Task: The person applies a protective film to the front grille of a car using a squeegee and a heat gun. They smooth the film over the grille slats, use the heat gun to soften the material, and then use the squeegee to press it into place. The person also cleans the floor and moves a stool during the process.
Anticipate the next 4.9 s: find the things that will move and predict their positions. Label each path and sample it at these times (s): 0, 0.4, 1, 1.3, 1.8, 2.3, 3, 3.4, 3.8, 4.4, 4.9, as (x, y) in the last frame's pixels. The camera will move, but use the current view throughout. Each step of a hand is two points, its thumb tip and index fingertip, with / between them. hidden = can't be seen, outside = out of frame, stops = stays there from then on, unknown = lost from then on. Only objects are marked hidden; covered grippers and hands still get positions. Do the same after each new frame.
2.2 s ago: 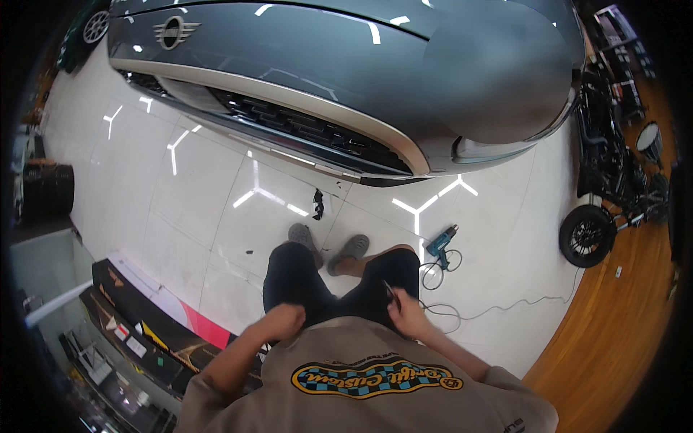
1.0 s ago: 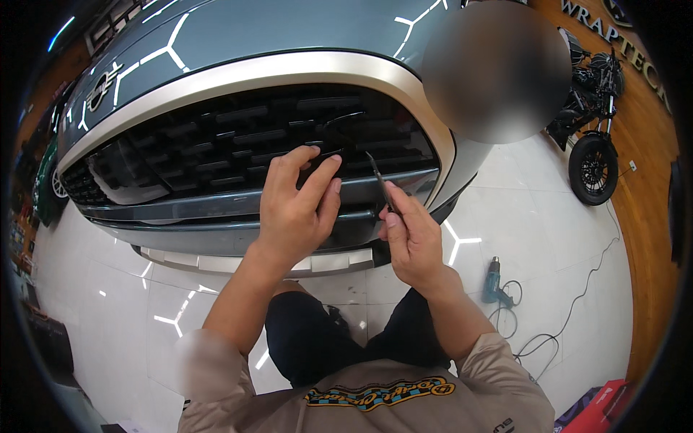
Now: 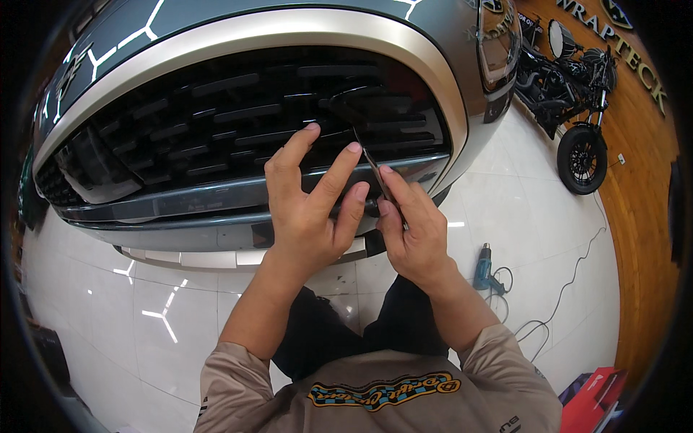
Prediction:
slim metal utility knife: (380, 181) (378, 179) (378, 173) (377, 169) (373, 170) (367, 174) (362, 156) (362, 151) (353, 158) (375, 141) (371, 136)
left hand: (358, 187)/(358, 152) (356, 187)/(359, 152) (356, 185)/(360, 152) (356, 184)/(360, 151) (357, 185)/(360, 153) (354, 185)/(357, 155) (351, 184)/(354, 156) (349, 184)/(354, 157) (345, 182)/(347, 154) (357, 175)/(347, 141) (355, 171)/(347, 135)
right hand: (382, 206)/(382, 167) (381, 208)/(382, 169) (382, 205)/(383, 166) (382, 204)/(383, 165) (374, 201)/(376, 167) (365, 205)/(368, 171) (351, 207)/(356, 173) (341, 211)/(348, 176) (349, 210)/(355, 175) (414, 174)/(395, 133) (414, 170)/(392, 131)

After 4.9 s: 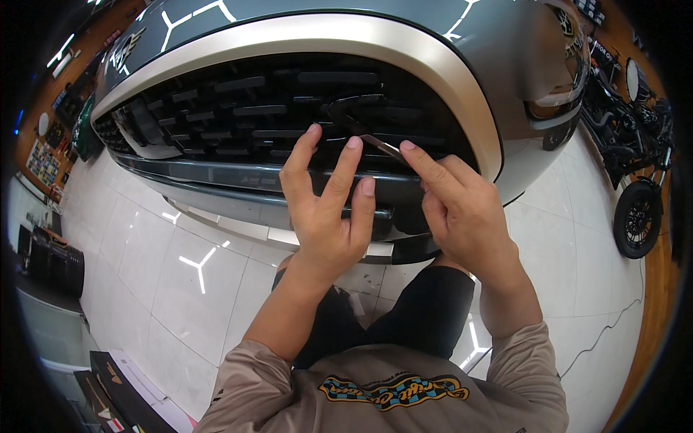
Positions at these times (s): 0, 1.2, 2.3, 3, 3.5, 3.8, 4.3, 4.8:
slim metal utility knife: (387, 148) (389, 150) (391, 168) (449, 182) (454, 189) (474, 188) (551, 209) (615, 322)
left hand: (362, 181)/(357, 143) (363, 181)/(361, 145) (357, 185)/(362, 165) (367, 144)/(373, 133) (353, 183)/(350, 177) (341, 202)/(339, 195) (346, 325)/(364, 320) (318, 317)/(329, 307)
right hand: (430, 191)/(406, 146) (432, 188)/(406, 145) (439, 198)/(406, 162) (462, 205)/(451, 172) (464, 214)/(457, 178) (469, 218)/(471, 180) (545, 235)/(536, 202) (619, 342)/(614, 325)

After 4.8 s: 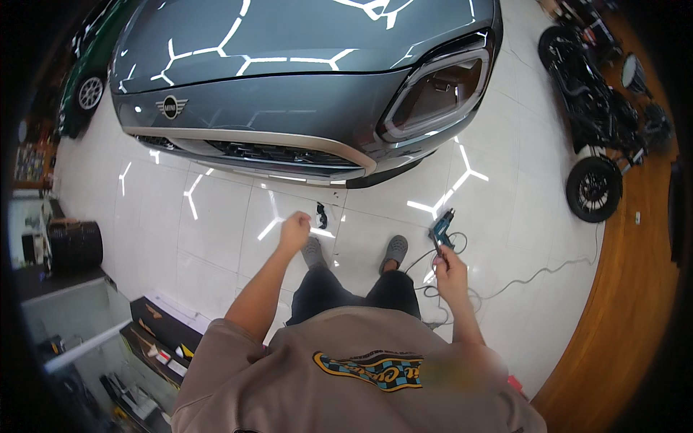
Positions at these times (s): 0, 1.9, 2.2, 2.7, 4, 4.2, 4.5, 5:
slim metal utility knife: (439, 249) (467, 248) (473, 260) (420, 281) (199, 241) (187, 231) (247, 304) (246, 335)
left hand: (302, 221)/(306, 216) (360, 198)/(353, 180) (340, 243)/(342, 244) (292, 316)/(297, 317) (165, 332)/(169, 334) (155, 305)/(158, 306) (148, 270)/(150, 272) (165, 280)/(165, 281)
right hand: (440, 261)/(439, 250) (476, 262)/(473, 252) (478, 275)/(475, 263) (426, 291)/(424, 282) (206, 251)/(208, 248) (195, 243)/(196, 236) (242, 314)/(248, 311) (242, 343)/(249, 339)

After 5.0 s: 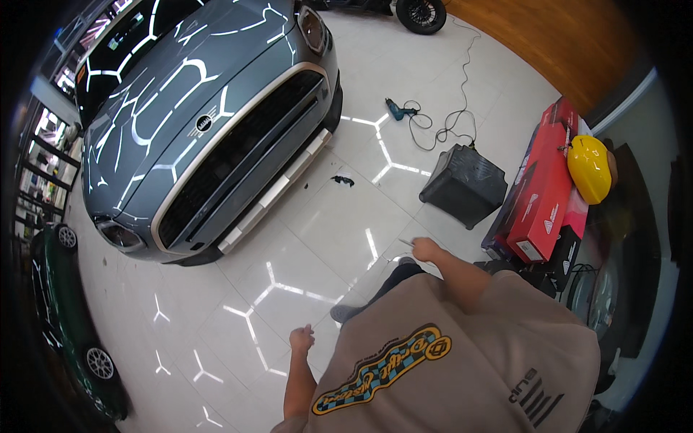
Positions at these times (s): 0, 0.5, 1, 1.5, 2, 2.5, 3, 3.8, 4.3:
slim metal utility knife: (406, 242) (467, 226) (428, 193) (386, 121) (382, 146) (390, 145) (367, 147) (357, 233) (338, 219)
left hand: (308, 329)/(310, 333) (350, 309)/(351, 308) (352, 243)/(355, 246) (381, 117)/(383, 123) (382, 145)/(383, 148) (389, 145)/(393, 147) (366, 142)/(369, 148) (369, 229)/(369, 231) (345, 218)/(342, 222)
right hand: (414, 250)/(412, 246) (471, 232)/(470, 231) (438, 200)/(432, 196) (400, 120)/(394, 117) (411, 116)/(410, 114) (405, 120)/(406, 117) (365, 144)/(363, 150) (338, 191)/(336, 187) (322, 149)/(320, 144)

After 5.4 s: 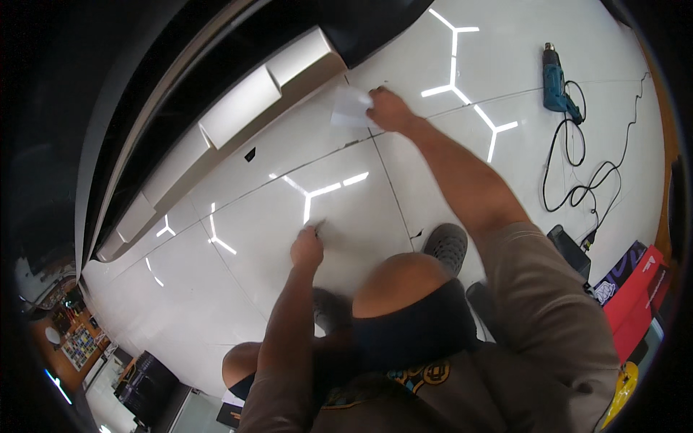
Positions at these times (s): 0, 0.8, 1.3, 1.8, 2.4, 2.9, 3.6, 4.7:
slim metal utility knife: (318, 225) (265, 158) (326, 113) (372, 174) (416, 239) (476, 123) (620, 166) hidden
crumpled black film scrap: (374, 100) (437, 212) hidden hidden hidden (493, 167) (607, 171) (568, 255)
white backing paper: (351, 108) (411, 252) (476, 185) (482, 183) (501, 178) (550, 135) (639, 177) (591, 240)
small black film offcut: (250, 155) (264, 168) hidden hidden hidden hidden hidden hidden
left hand: (315, 238)/(308, 233) (267, 169)/(262, 167) (332, 126)/(326, 116) (389, 191)/(391, 184) (404, 240)/(402, 237) (480, 142)/(475, 141) (617, 165)/(620, 155) (536, 94)/(538, 88)
right hand: (371, 111)/(370, 103) (417, 239)/(419, 235) (481, 194)/(484, 184) (483, 185)/(483, 175) (497, 183)/(496, 176) (489, 143)/(480, 131) (613, 149)/(613, 139) (576, 234)/(565, 246)

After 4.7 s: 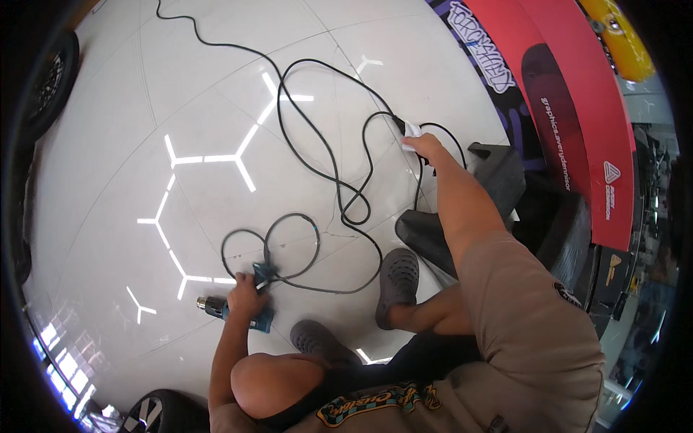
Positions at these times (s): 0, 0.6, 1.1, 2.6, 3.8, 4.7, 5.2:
teal heat gun: (240, 312) (246, 346) hidden hidden hidden hidden hidden
black extension cord with socket: (404, 127) (337, 112) (294, 192) hidden hidden hidden hidden
crumpled black film scrap: (430, 165) (365, 161) hidden hidden hidden hidden hidden
white backing paper: (412, 136) (344, 123) (308, 195) hidden hidden hidden hidden
left hand: (264, 297)/(251, 284) (282, 337)/(273, 329) (302, 356)/(288, 351) unknown
right hand: (400, 145)/(415, 149) (335, 138)/(337, 141) (316, 203)/(312, 189) unknown

